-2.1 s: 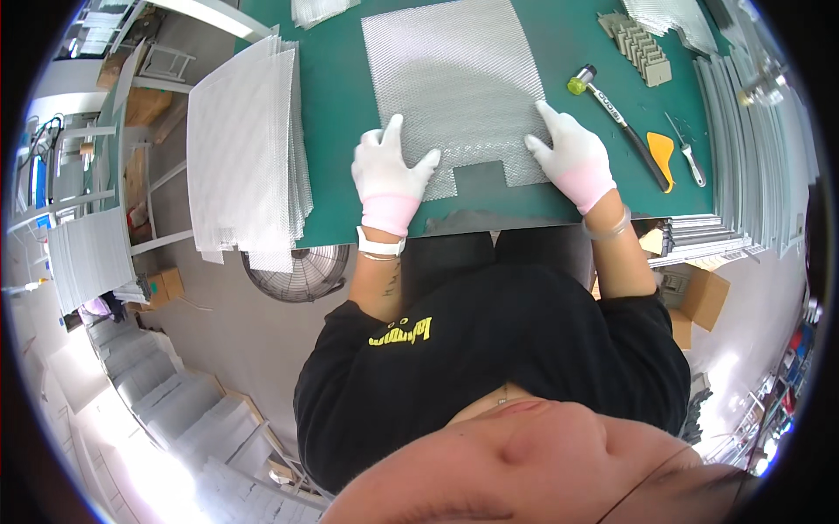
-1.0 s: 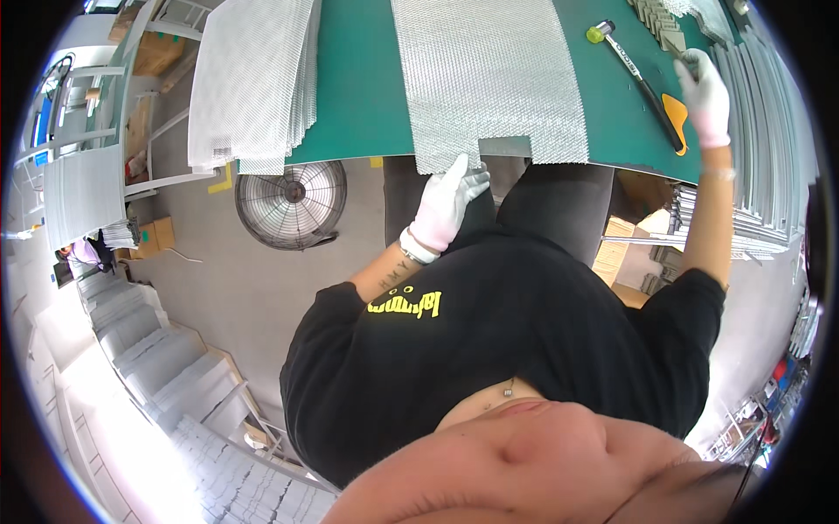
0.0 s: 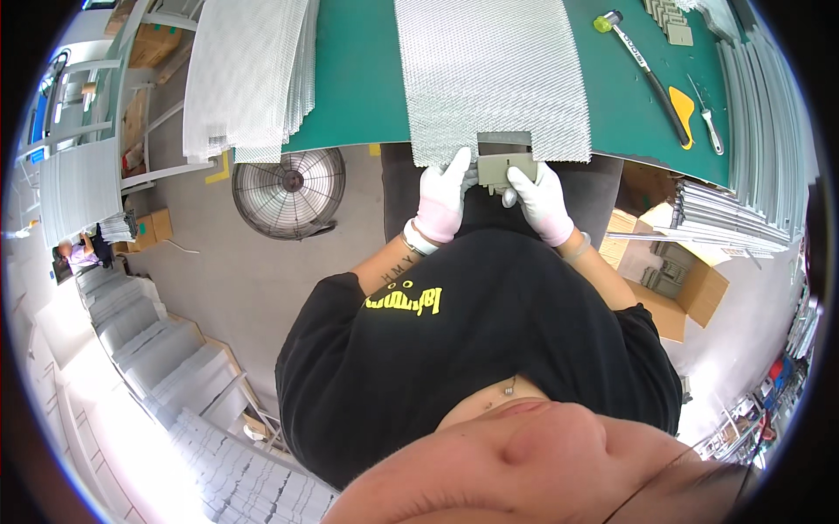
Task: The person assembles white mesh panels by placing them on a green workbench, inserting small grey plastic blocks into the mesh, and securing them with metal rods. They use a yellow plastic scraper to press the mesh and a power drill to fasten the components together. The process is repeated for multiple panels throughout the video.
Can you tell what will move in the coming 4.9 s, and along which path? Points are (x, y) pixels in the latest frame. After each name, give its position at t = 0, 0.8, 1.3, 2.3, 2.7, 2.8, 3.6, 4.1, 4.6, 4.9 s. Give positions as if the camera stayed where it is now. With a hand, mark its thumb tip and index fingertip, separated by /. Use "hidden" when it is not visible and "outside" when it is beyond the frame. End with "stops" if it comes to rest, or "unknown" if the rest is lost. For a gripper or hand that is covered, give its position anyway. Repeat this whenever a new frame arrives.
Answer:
white metal mesh panel: (494, 55) (493, 57) (493, 55) (493, 56) (493, 55) (492, 54) (507, 79) (513, 97) (524, 47) (520, 45)
small grey plastic block: (505, 170) (507, 172) (503, 167) (508, 166) (508, 167) (507, 168) (558, 184) (561, 193) (519, 116) (519, 116)
left hand: (460, 152)/(475, 159) (453, 151)/(477, 157) (455, 154)/(476, 161) (486, 157)/(499, 162) (493, 161)/(507, 167) (494, 161)/(508, 165) (554, 150)/(574, 97) (557, 171)/(573, 125) (531, 96)/(556, 64) (540, 247)/(551, 234)
right hand: (509, 169)/(498, 168) (511, 169)/(496, 171) (508, 168)/(491, 166) (509, 165)/(509, 162) (541, 154)/(530, 160) (540, 153)/(529, 158) (563, 168)/(546, 161) (570, 172)/(562, 165) (586, 189)/(594, 181) (619, 223)/(617, 223)

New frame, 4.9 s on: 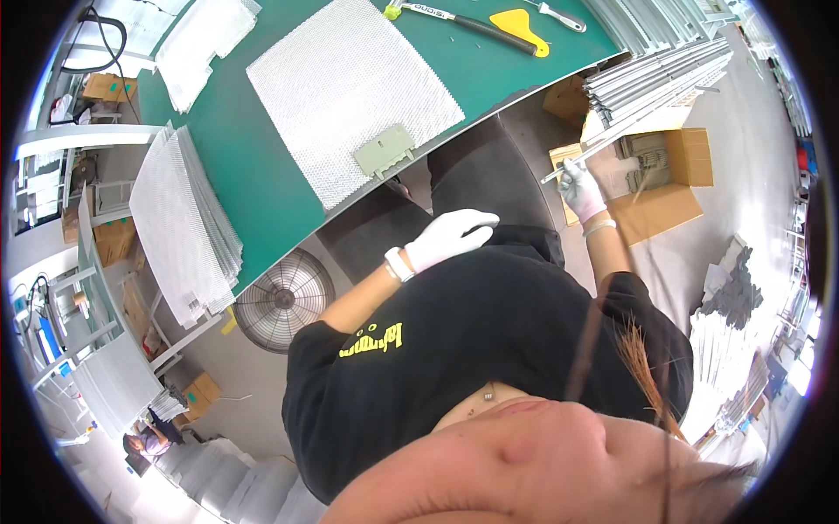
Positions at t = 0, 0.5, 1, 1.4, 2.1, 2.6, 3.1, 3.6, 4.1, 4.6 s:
white metal mesh panel: (351, 94) (351, 94) (351, 94) (351, 94) (307, 76) (308, 70) (308, 76) (309, 85) (301, 61) (203, 125)
small grey plastic block: (384, 151) (384, 151) (384, 151) (384, 151) (384, 151) (384, 151) (384, 151) (384, 151) (367, 114) (330, 218)
long metal frame strip: (629, 124) (447, 194) (510, 260) (517, 201) (499, 201) (501, 206) (502, 203) (501, 179) (508, 183) (467, 235)
left hand: (487, 237)/(493, 219) (201, 322)/(218, 281) (285, 180)/(306, 151) (448, 159)/(462, 148) (386, 71)/(395, 60) (387, 73)/(393, 63) (391, 75)/(401, 66) (302, 183)/(291, 166) (291, 178)/(260, 149) (254, 307)/(222, 279)
right hand: (560, 161)/(561, 162) (634, 105)/(628, 104) outside (445, 96)/(440, 109) (444, 112)/(431, 81) (446, 122)/(434, 91) (436, 111)/(424, 83) (389, 74)/(398, 75) (437, 66)/(442, 67) (406, 131)/(374, 86)

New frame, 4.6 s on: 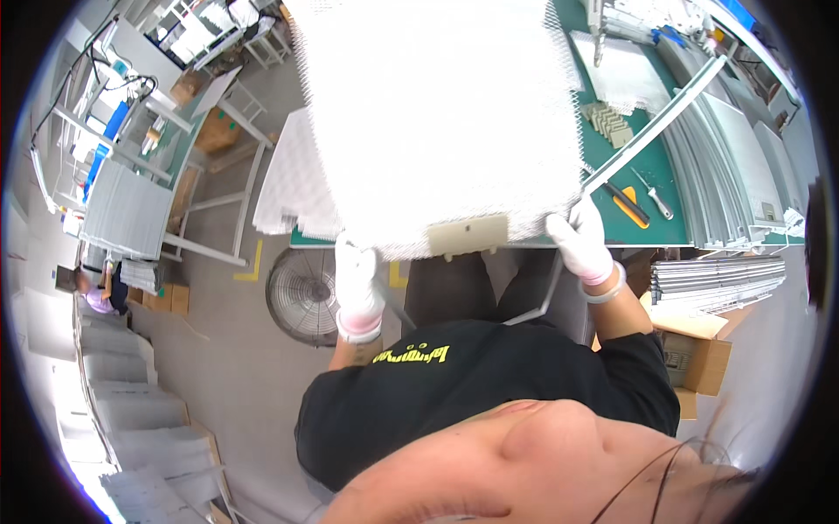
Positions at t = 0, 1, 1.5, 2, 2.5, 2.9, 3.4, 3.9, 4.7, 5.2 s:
white metal mesh panel: (443, 118) (501, 62) (507, 107) (500, 149) (496, 152) (511, 248) (511, 253) (511, 178) (492, 130) (504, 128)
small grey plastic block: (468, 234) (500, 147) (499, 161) (496, 184) (486, 138) (513, 190) (508, 179) (502, 163) (495, 161) hidden
long metal frame strip: (548, 295) (497, 203) (495, 190) (498, 198) (506, 155) (530, 188) (534, 191) (522, 170) (517, 179) (635, 128)
left hand: (364, 250)/(352, 215) (437, 150)/(434, 142) (415, 113)/(409, 103) (429, 158)/(424, 136) (395, 231)/(430, 195) (499, 246)/(509, 217) (515, 226)/(521, 216) (391, 242)/(411, 220) (413, 115)/(401, 101) (419, 179)/(415, 174)
right hand: (549, 213)/(545, 178) (560, 150)/(560, 134) (596, 108)/(607, 139) (571, 153)/(569, 145) (627, 186)/(620, 191) (626, 326)/(617, 291) (615, 318)/(628, 294) (619, 249)/(612, 233) (582, 128)/(584, 121) (623, 156)/(614, 150)

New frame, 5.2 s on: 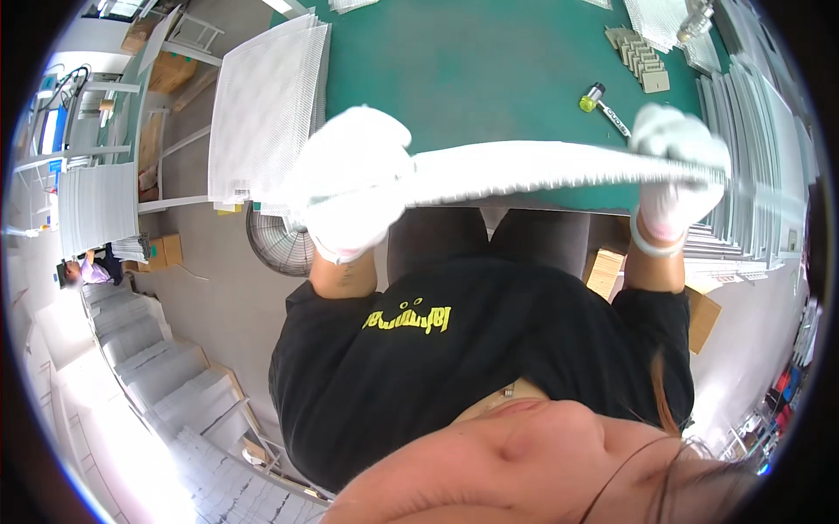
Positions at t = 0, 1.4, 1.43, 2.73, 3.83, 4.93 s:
white metal mesh panel: (518, 160) (501, 102) (500, 101) (477, 109) (494, 88) (496, 93)
small grey plastic block: hidden (483, 157) (483, 157) (467, 176) (493, 154) (487, 152)
long metal frame strip: (721, 181) (509, 162) (511, 162) (484, 184) (509, 161) (493, 159)
yellow plastic scraper: (652, 165) (652, 165) (652, 165) (652, 165) (652, 165) (619, 146)
mallet with yellow-green head: (620, 126) (620, 126) (620, 126) (620, 126) (632, 140) (645, 130)
left hand: (375, 190)/(369, 177) (392, 68)/(383, 68) (392, 68)/(383, 66) (352, 48)/(304, 35) (321, 59)/(285, 33) (289, 51)/(249, 33)
right hand: (680, 176)/(666, 149) (698, 77)/(674, 28) (694, 77)/(671, 24) (562, 51)/(467, 4) (661, 170)/(665, 142) (624, 180)/(625, 149)

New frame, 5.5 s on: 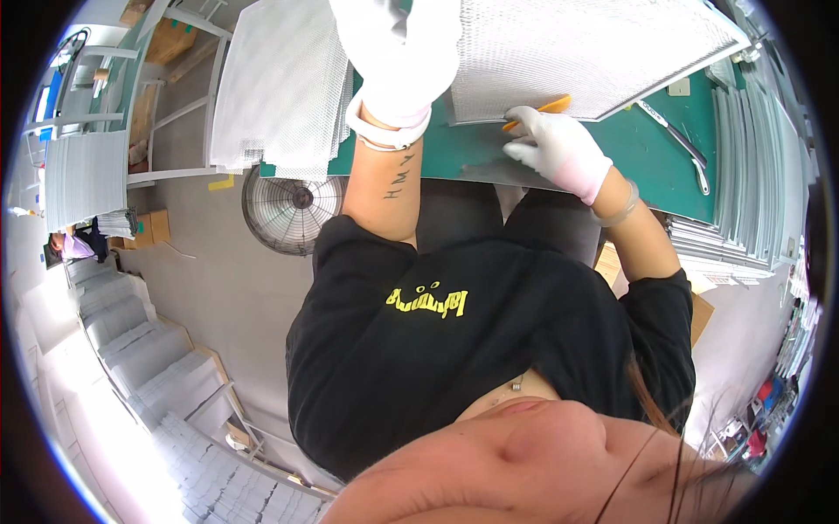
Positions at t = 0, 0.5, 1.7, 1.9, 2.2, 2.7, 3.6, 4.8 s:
white metal mesh panel: (557, 46) (546, 46) (548, 50) (551, 57) (555, 55) (550, 59) (549, 60) (509, 48)
small grey plastic block: (534, 117) (515, 109) (522, 113) (523, 114) (520, 110) (531, 108) (556, 104) (409, 26)
long metal frame strip: (488, 122) (490, 117) (478, 122) (557, 118) (552, 114) (531, 109) (563, 109) (387, 20)
yellow plastic scraper: (544, 109) (528, 136) (502, 108) (486, 132) (474, 135) (482, 138) (583, 139) (654, 175)
left hand: outside outside outside (447, 3)/outside (441, 2)/outside (467, 27)/outside (429, 20)/outside (656, 102)/(673, 47)
right hand: (516, 132)/(519, 120) (528, 138)/(535, 132) (512, 123)/(508, 106) (505, 148)/(500, 134) (484, 157)/(483, 138) (496, 155)/(489, 143) (594, 143)/(593, 127) (794, 247)/(805, 196)

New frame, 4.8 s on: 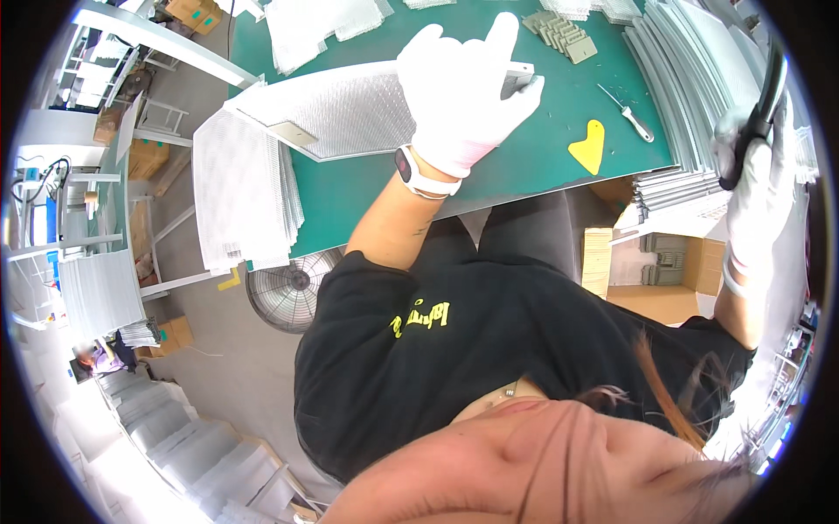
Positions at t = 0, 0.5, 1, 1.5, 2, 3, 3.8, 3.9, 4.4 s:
white metal mesh panel: (374, 111) (369, 115) (384, 90) (383, 74) (381, 71) (386, 70) (407, 186) (415, 197) (440, 285)
small grey plastic block: (292, 132) (291, 136) (299, 103) (307, 73) (310, 69) (314, 62) (346, 162) (375, 165) hidden
long metal frame strip: (275, 135) (273, 138) (284, 82) (291, 70) (295, 64) (301, 61) (339, 143) (354, 156) (513, 292)
mallet with yellow-green head: (768, 98) (612, 85) (593, 116) (585, 114) (585, 114) (585, 114) (585, 114) (585, 114) hidden
hanging power screwdriver: hidden hidden hidden outside outside (584, 11) (456, 18) (456, 24) (766, 81)
left hand: (531, 84)/(509, 25) (532, 89)/(516, 34) (537, 104)/(534, 61) (533, 71)/(506, 77) (530, 70)/(526, 62) (525, 88)/(517, 72) (418, 280)/(420, 269) (402, 226)/(393, 191) unknown
right hand: (737, 136)/(727, 72) (670, 140)/(652, 93) (613, 135)/(602, 107) unknown

